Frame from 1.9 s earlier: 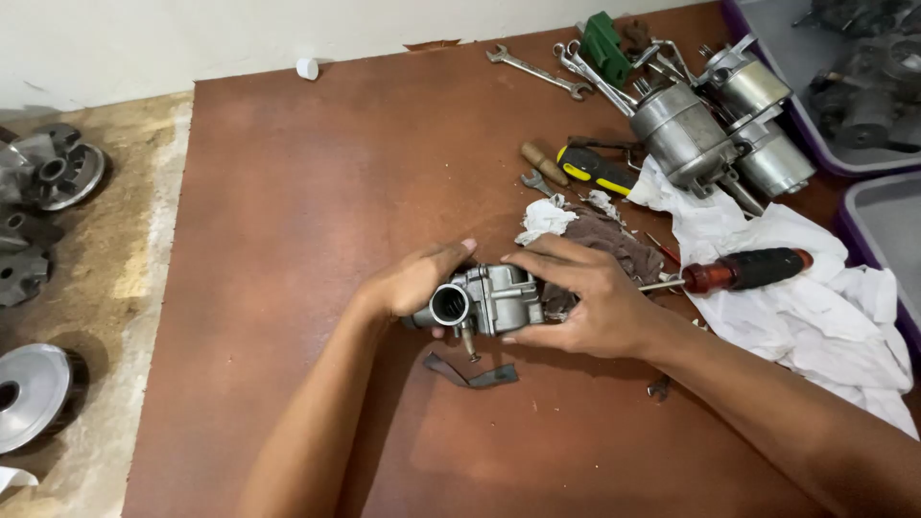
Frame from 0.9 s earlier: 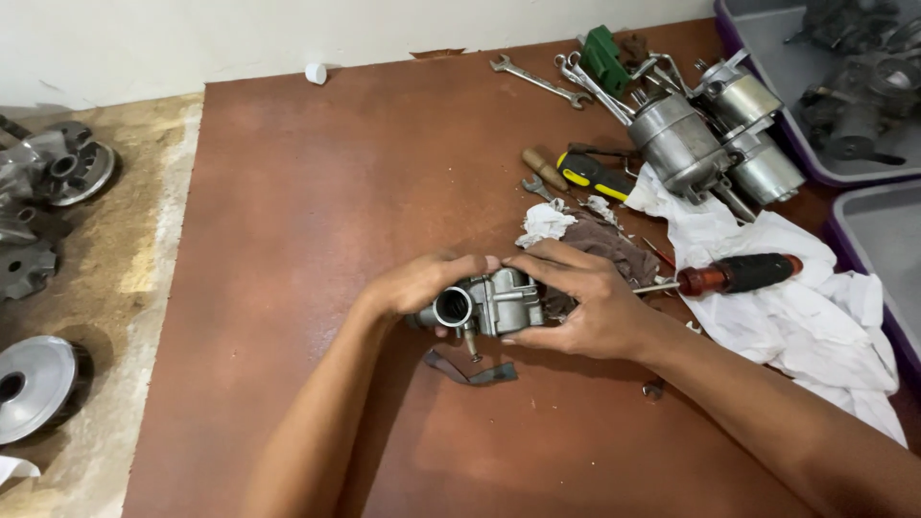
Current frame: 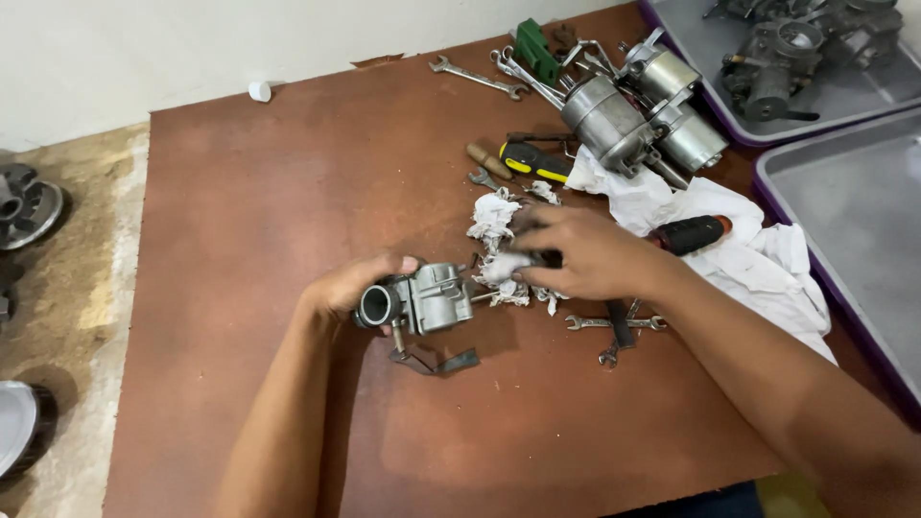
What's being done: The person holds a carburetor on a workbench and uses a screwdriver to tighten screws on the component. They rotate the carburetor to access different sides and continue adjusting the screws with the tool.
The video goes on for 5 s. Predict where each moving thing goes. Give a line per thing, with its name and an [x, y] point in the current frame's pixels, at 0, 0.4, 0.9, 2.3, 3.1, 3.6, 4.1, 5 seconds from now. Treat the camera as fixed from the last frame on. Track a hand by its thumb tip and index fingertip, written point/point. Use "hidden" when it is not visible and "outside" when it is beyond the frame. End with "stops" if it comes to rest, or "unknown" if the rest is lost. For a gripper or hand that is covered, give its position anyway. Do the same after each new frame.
silver carburetor: [414, 302] [412, 303] [387, 281] [434, 301] [437, 299] [436, 300] [439, 298] [444, 294]
crumpled stained white rag: [502, 250] [501, 252] [501, 251] [473, 223] [473, 223] [473, 223] [473, 223] [496, 251]
brown rag: [535, 239] [505, 249] [522, 231] [563, 234] [563, 234] [563, 234] [563, 234] [536, 249]
left hand: [414, 263]/[414, 281] [412, 262]/[411, 286] [370, 240]/[392, 261] [438, 263]/[434, 289] [439, 264]/[437, 289] [439, 264]/[436, 290] [450, 240]/[450, 272] [447, 239]/[452, 282]
right hand: [522, 271]/[513, 247] [497, 265]/[482, 250] [515, 254]/[511, 237] [462, 278]/[458, 268] [452, 277]/[448, 267] [446, 276]/[448, 263] [443, 274]/[447, 259] [525, 263]/[511, 252]

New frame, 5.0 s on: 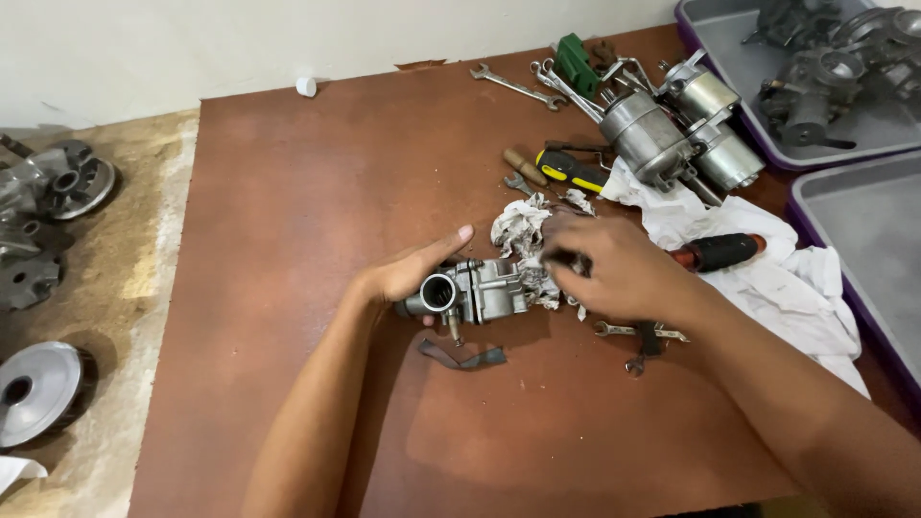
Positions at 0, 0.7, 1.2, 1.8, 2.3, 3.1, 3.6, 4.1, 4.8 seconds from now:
long screwdriver with red and black handle: [673, 260] [673, 260] [668, 279] [661, 276] [661, 276] [661, 276] [661, 276] [665, 276] [721, 271]
brown rag: [567, 253] [576, 237] [577, 230] [577, 219] [573, 234] stops
left hand: [479, 238]/[475, 282] [470, 235]/[470, 283] [466, 235]/[463, 271] [468, 237]/[467, 263] [469, 232]/[467, 270] [487, 253]/[467, 283] [476, 264]/[462, 288] [476, 265]/[463, 288] [468, 257]/[482, 274]
right hand: [553, 267]/[539, 255] [576, 302]/[557, 285] [581, 278]/[552, 263] [536, 277]/[533, 222] [502, 321]/[492, 252] [500, 329]/[495, 260] [500, 338]/[496, 262] [598, 281]/[590, 265] [608, 270]/[598, 255]

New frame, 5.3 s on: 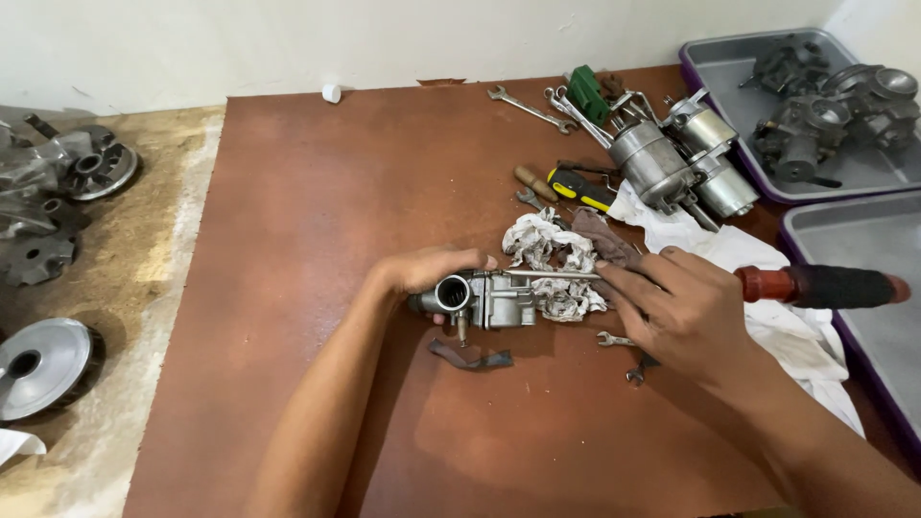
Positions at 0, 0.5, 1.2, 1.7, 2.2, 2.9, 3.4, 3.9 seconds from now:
long screwdriver with red and black handle: [727, 282] [737, 268] [732, 263] [734, 253] [739, 269] [738, 267] [728, 258] [723, 263]
left hand: [492, 269]/[474, 292] [490, 268]/[472, 293] [493, 265]/[475, 290] [496, 267]/[475, 294] [498, 265]/[478, 291] [506, 271]/[479, 296] [502, 272]/[479, 295] [508, 261]/[487, 290]
right hand: [610, 284]/[603, 268] [619, 273]/[609, 265] [605, 275]/[581, 265] [594, 266]/[574, 254] [583, 275]/[577, 268] [576, 273]/[558, 259] [566, 271]/[555, 258] [567, 277]/[550, 260]

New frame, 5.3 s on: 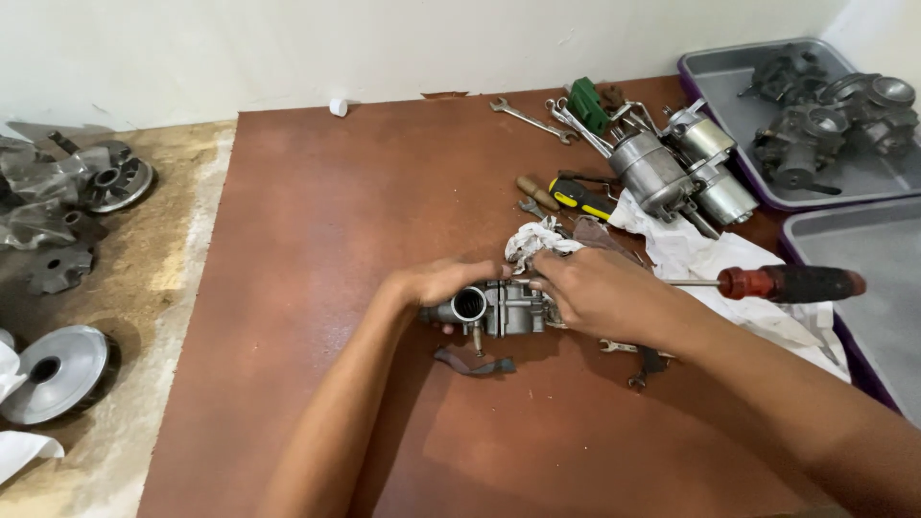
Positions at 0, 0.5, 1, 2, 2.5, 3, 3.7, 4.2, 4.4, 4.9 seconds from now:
silver carburetor: [492, 308] [491, 310] [494, 310] [490, 313] [491, 318] [483, 311] [472, 287] stops
long screwdriver with red and black handle: [712, 283] [705, 317] [693, 309] [670, 340] [670, 340] [670, 340] [670, 340] [664, 333] [661, 314] [672, 276]
left hand: [510, 280]/[491, 299] [511, 283]/[487, 309] [508, 282]/[487, 312] [518, 252]/[501, 268] [507, 236]/[486, 272] [512, 234]/[474, 282] [466, 326]/[462, 272] [475, 321]/[466, 272] [475, 322]/[463, 272] [471, 317]/[458, 282]
right hand: [551, 281]/[544, 268] [548, 295]/[541, 279] [560, 265]/[566, 256] [522, 345]/[521, 283] [517, 353]/[523, 292] [493, 352]/[509, 291] [475, 333]/[494, 271] [647, 328]/[647, 309] [648, 315]/[652, 302] [665, 279]/[654, 268]

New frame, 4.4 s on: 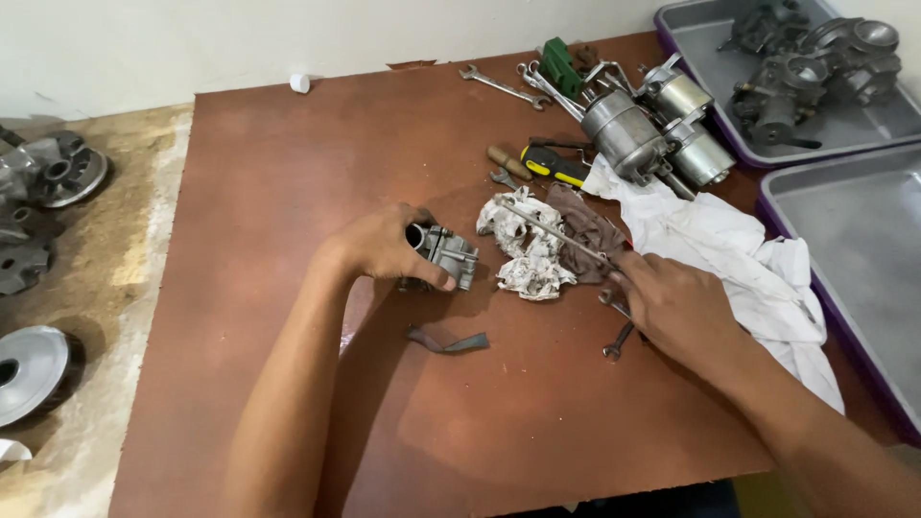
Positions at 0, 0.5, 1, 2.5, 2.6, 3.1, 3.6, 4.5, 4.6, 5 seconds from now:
silver carburetor: [439, 256] [435, 258] [433, 258] [411, 164] stops
long screwdriver with red and black handle: [630, 275] [640, 235] [608, 259] [572, 221] [571, 217] [568, 216] [579, 202] [577, 207] [579, 204] [584, 204]
left hand: [444, 293]/[433, 243] [440, 288]/[428, 254] [438, 288]/[421, 255] [412, 190]/[406, 156] [413, 192]/[404, 162] [416, 194]/[406, 164] [415, 195]/[405, 165] [411, 194]/[406, 160] stops
right hand: [619, 277]/[623, 263] [634, 239]/[623, 229] [618, 277]/[584, 247] [591, 254]/[578, 214] [597, 247]/[580, 214] [594, 244]/[576, 212] [603, 221]/[585, 193] [605, 227]/[592, 200] [602, 226]/[590, 201] [615, 237]/[607, 201]

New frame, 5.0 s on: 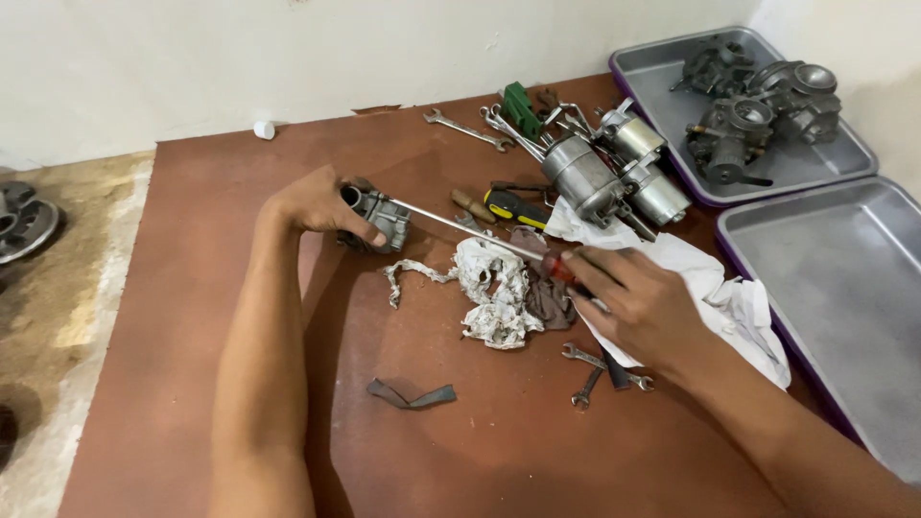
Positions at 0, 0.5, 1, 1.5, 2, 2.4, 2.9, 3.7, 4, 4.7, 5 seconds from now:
long screwdriver with red and black handle: [540, 259] [540, 248] [544, 241] [543, 240] [541, 238] [542, 238] [541, 236] [541, 247] [543, 243] [542, 240] [545, 235]
right hand: [574, 289]/[564, 254] [597, 286]/[605, 251] [613, 244]/[609, 252] [600, 265]/[612, 230] [609, 240]/[610, 257] [618, 237]/[615, 257] [608, 245]/[614, 234] [580, 283]/[603, 249] [569, 265]/[591, 236] [588, 267]/[602, 237] [597, 248]/[608, 235]

